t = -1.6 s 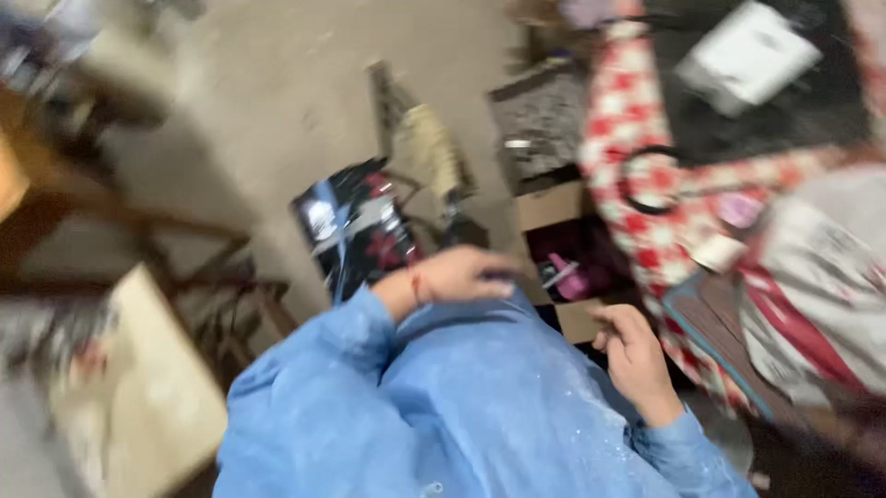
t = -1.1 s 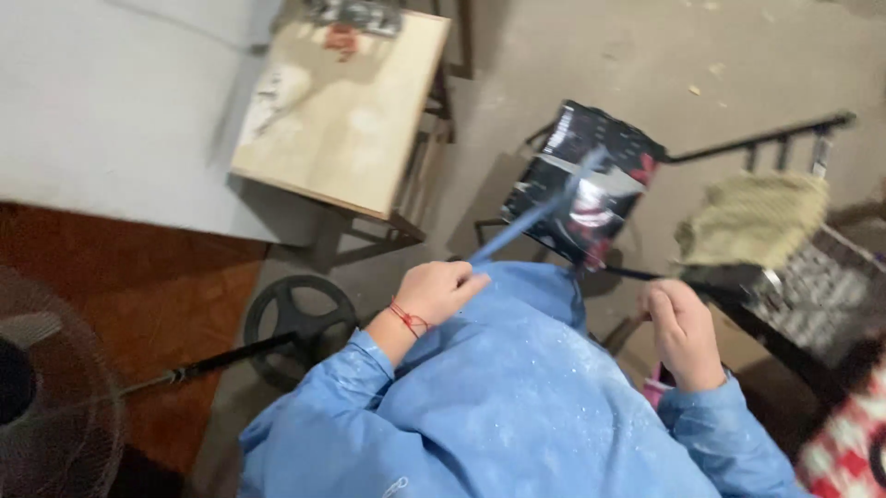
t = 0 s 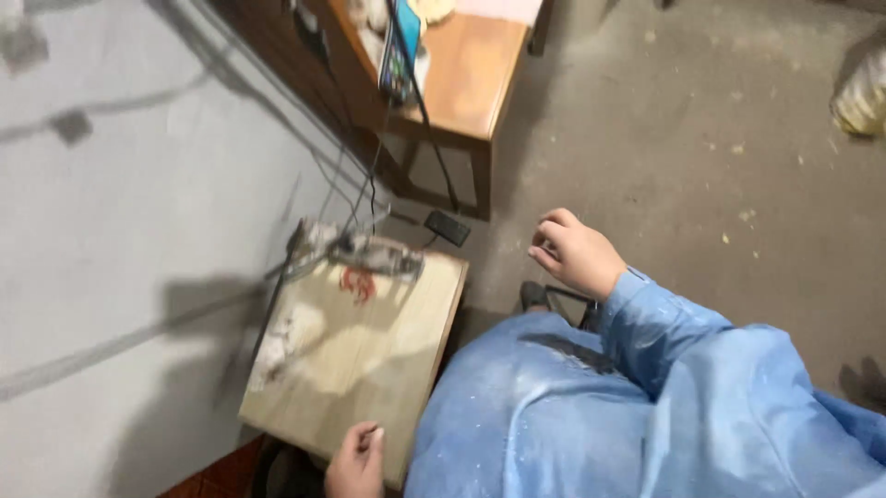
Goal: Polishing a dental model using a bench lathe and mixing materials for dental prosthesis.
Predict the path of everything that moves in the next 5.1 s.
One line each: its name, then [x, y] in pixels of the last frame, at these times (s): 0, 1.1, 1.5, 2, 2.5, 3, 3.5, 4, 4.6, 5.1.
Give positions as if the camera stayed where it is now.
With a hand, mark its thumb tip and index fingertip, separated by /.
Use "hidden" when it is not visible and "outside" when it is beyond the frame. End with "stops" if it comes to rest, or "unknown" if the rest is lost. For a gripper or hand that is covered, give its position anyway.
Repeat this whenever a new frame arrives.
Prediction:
right hand: [531, 253]/[539, 246] outside outside outside outside outside outside outside outside outside

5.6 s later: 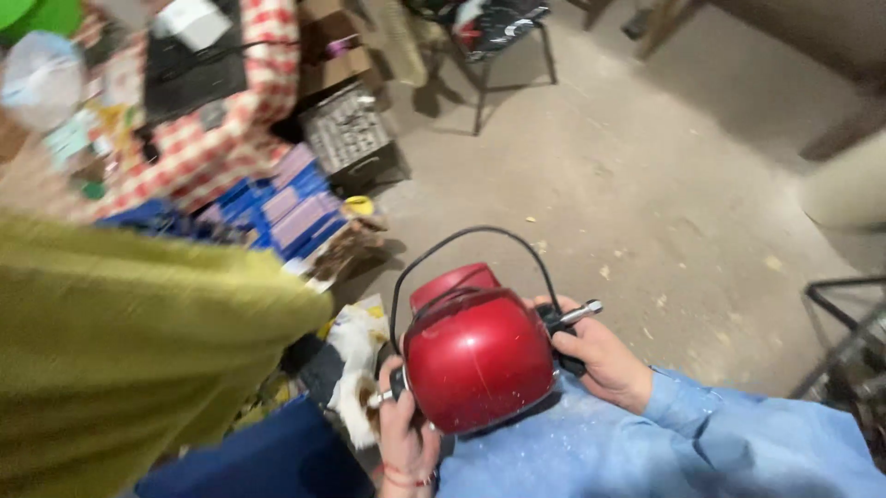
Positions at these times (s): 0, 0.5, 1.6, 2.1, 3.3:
red bench lathe: [478, 357] [584, 146] outside outside outside
white cloth buffing wheel: [360, 401] [452, 165] outside outside outside
black power cord: [471, 231] [629, 41] outside outside hidden
left hand: [413, 387]/[399, 362] [508, 158]/[505, 143] outside outside outside
right hand: [541, 340]/[526, 307] [634, 190]/[638, 157] outside outside outside

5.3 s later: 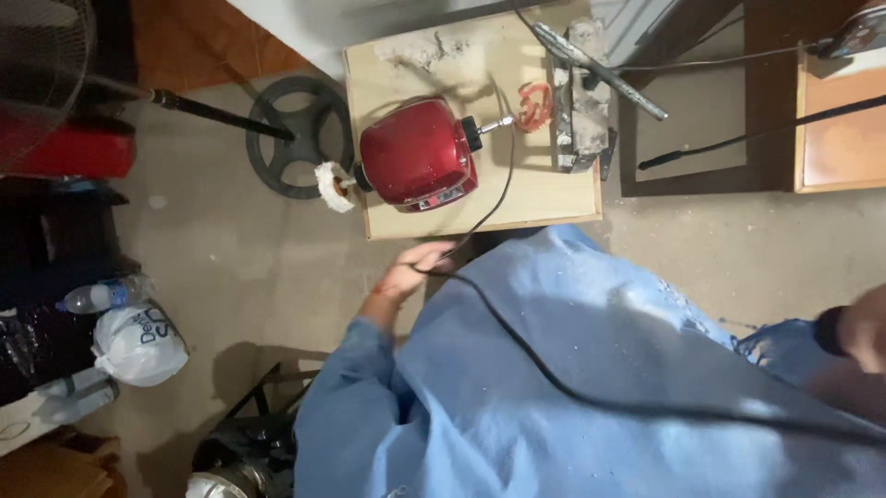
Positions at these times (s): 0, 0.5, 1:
black power cord: [478, 290] [534, 200] [501, 137]
left hand: [436, 252]/[450, 246] [459, 15]/[472, 10] outside

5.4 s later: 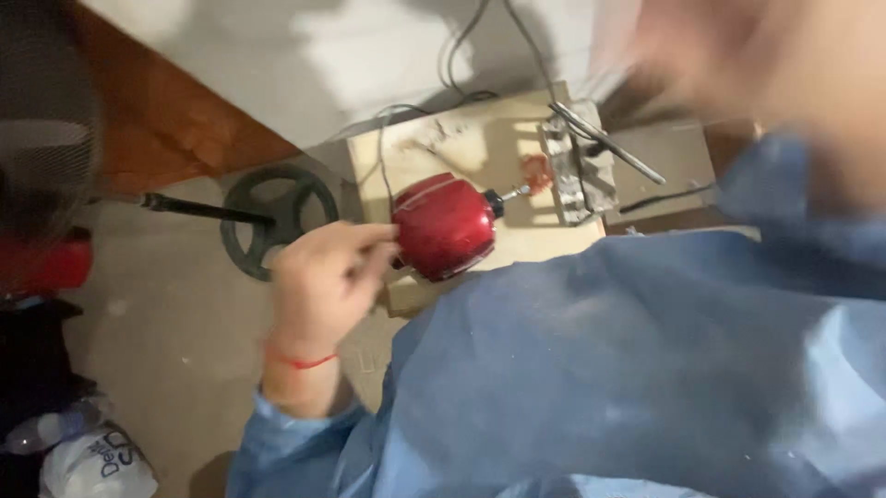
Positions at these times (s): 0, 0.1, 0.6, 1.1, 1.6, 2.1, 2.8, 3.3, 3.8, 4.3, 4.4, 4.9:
red bench lathe: [443, 227] [443, 227] [443, 227] [443, 227] [443, 227] [436, 212] [478, 161] [471, 166] [476, 172] [475, 172] [475, 175] [457, 178]
white cloth buffing wheel: hidden [374, 259] [374, 259] [374, 259] [358, 259] [358, 262] [400, 211] [392, 218] [389, 218] [385, 221] [385, 221] [395, 301]
left hand: [390, 245]/[394, 237] [359, 256]/[362, 250] [404, 267]/[406, 260] [335, 264]/[320, 255] [348, 277]/[352, 273] [333, 253]/[348, 254] [399, 203]/[397, 200] [365, 205]/[392, 216] [391, 209]/[395, 207] [248, 241]/[288, 178] [297, 219]/[312, 184] [391, 287]/[388, 285]

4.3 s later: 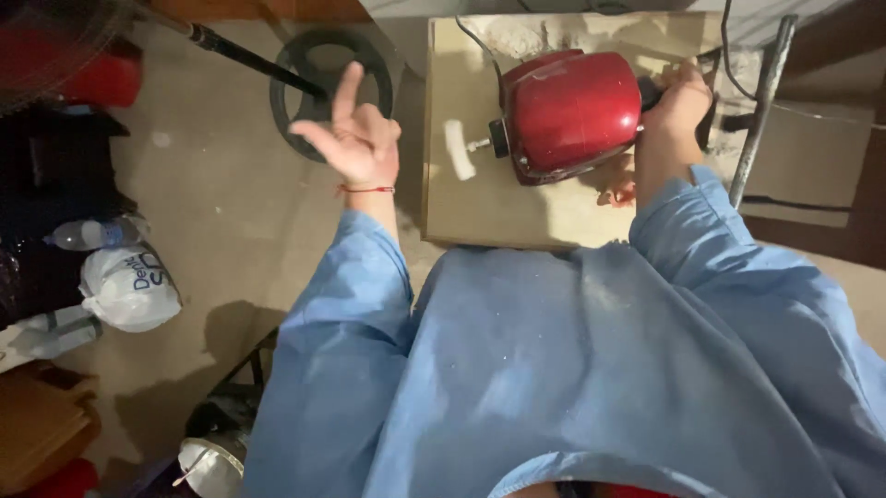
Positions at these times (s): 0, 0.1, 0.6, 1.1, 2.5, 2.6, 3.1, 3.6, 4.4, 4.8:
red bench lathe: [570, 115] [568, 118] [553, 121] [553, 121] hidden hidden hidden hidden hidden hidden
white cloth buffing wheel: [458, 149] [458, 149] [440, 238] [841, 300] outside outside outside outside hidden hidden
left hand: [304, 135]/[363, 70] [361, 121]/[385, 81] [438, 220]/[434, 214] [773, 289]/[787, 258] outside outside outside outside outside outside
right hand: [689, 57]/[682, 75] [683, 60]/[682, 78] [614, 159]/[596, 154] [863, 363]/[854, 339] outside outside outside outside outside outside

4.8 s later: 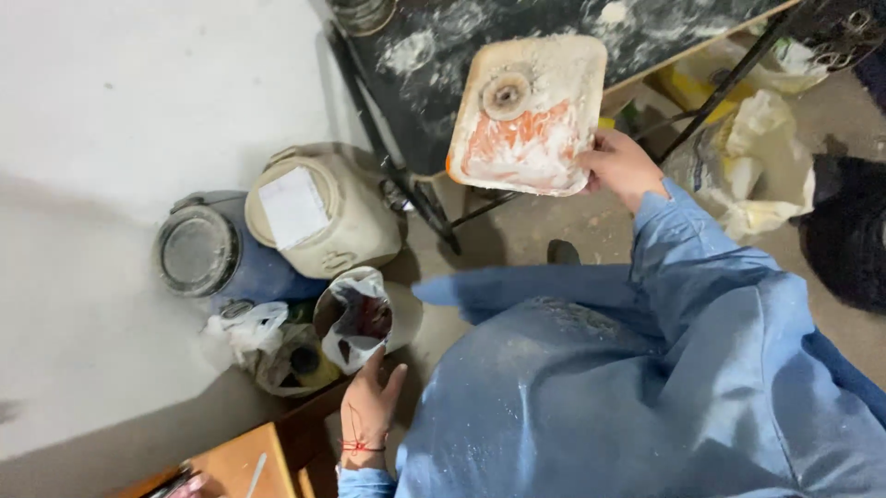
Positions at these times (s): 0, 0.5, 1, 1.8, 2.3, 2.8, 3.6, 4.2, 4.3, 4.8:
powder-coated orange tray: [527, 116] [569, 39] [569, 37] [569, 37] [569, 37] [569, 37] [569, 37] [569, 37] [569, 37] hidden
dirty beige buffing wheel: [505, 95] [540, 35] [544, 35] outside outside outside outside outside outside hidden
left hand: [401, 366]/[383, 345] [546, 198]/[524, 183] [574, 130]/[561, 114] [547, 133]/[535, 119] [559, 132]/[543, 126] [562, 133]/[549, 127] [569, 106]/[561, 94] [506, 224]/[500, 232] [489, 264]/[486, 266] [474, 442]/[468, 442]
right hand: [569, 151]/[560, 140] [638, 31]/outside [557, 49]/[544, 20] outside outside unknown

